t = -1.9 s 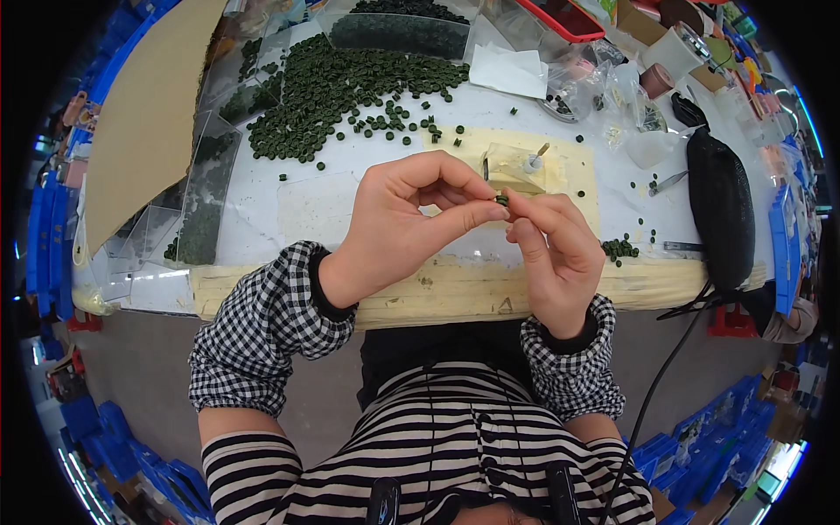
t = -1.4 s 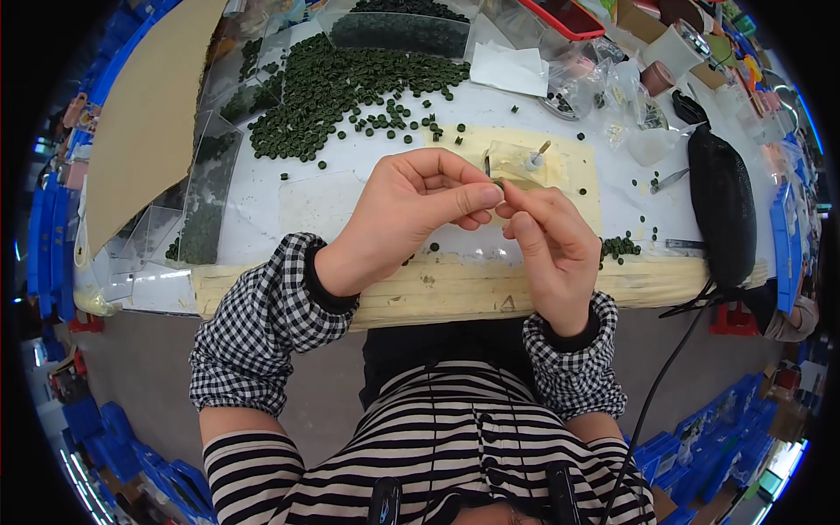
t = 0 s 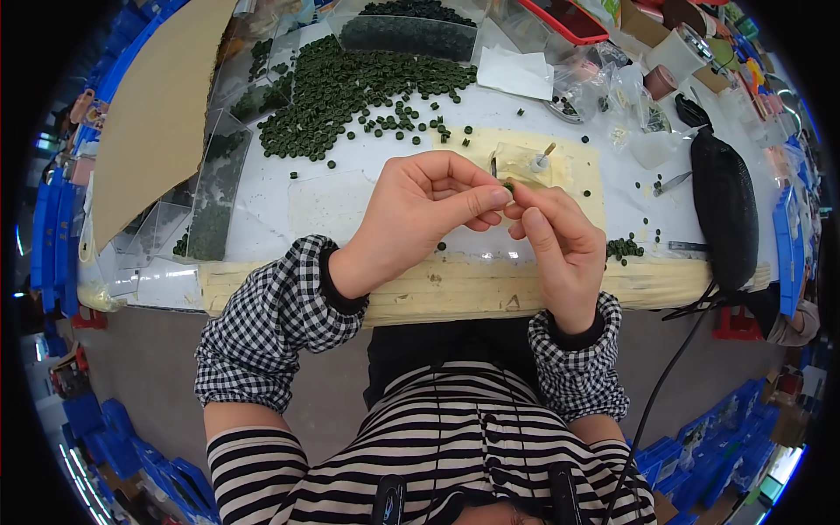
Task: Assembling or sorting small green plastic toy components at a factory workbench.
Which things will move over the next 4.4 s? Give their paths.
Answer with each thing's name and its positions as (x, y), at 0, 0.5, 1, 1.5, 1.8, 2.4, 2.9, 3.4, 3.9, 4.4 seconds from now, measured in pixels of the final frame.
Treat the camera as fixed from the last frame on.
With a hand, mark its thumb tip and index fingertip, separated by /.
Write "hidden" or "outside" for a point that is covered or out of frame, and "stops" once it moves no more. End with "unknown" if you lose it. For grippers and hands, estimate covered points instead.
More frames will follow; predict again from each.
small green plastic wheel assembly: (508, 188) (509, 188) (508, 181) (507, 183) (506, 184) (509, 186) (508, 188) (498, 174) hidden hidden
left hand: (495, 193)/(497, 191) (497, 194)/(498, 192) (493, 190)/(505, 176) (491, 194)/(503, 175) (493, 192)/(503, 176) (493, 191)/(501, 177) (490, 200)/(500, 181) (478, 183)/(483, 171) (442, 194)/(445, 183) (461, 225)/(461, 216)
right hand: (525, 216)/(512, 184) (526, 215)/(513, 183) (519, 214)/(518, 178) (516, 216)/(516, 180) (517, 218)/(515, 180) (517, 223)/(515, 185) (517, 223)/(515, 187) (518, 216)/(515, 182) (525, 213)/(523, 182) (561, 197)/(562, 171)

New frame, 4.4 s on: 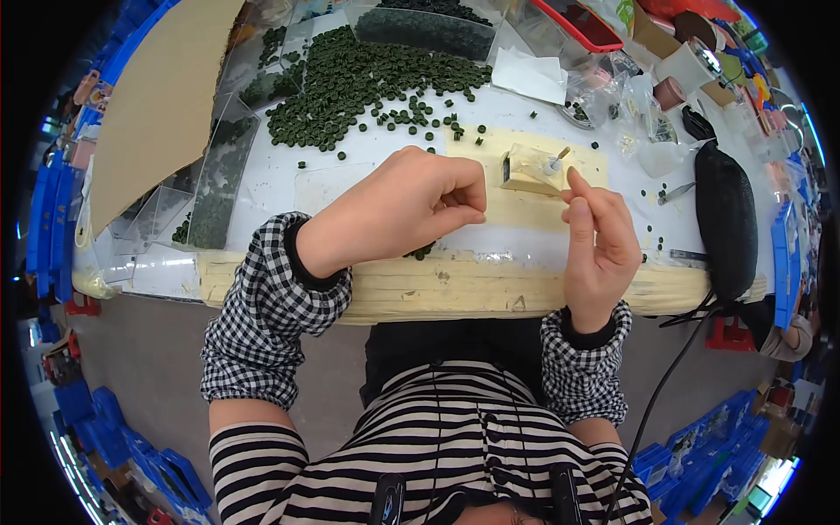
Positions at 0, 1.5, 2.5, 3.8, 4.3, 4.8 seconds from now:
small green plastic disc: hidden hidden hidden (565, 218) (529, 200) (524, 199)
left hand: (470, 224)/(470, 215) (500, 186)/(517, 199) (499, 183)/(512, 182) (499, 194)/(513, 178) (505, 209)/(516, 189) (502, 213)/(512, 190)
right hand: (571, 201)/(573, 175) (572, 179)/(564, 177) (629, 203)/(636, 193) (570, 228)/(573, 215) (531, 216)/(530, 198) (527, 215)/(531, 200)

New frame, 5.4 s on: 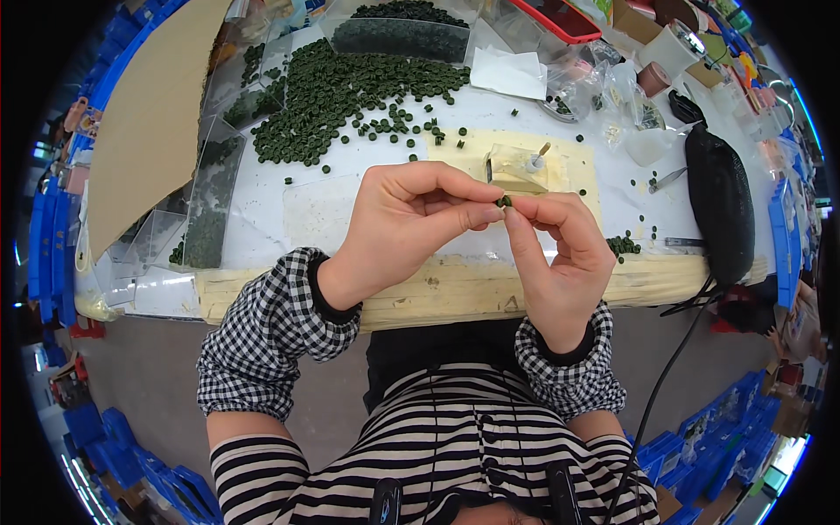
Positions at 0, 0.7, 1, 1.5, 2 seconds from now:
right hand: (513, 217)/(517, 203) (514, 228)/(512, 195) (512, 229)/(510, 194) (508, 237)/(506, 200) (509, 239)/(507, 201)

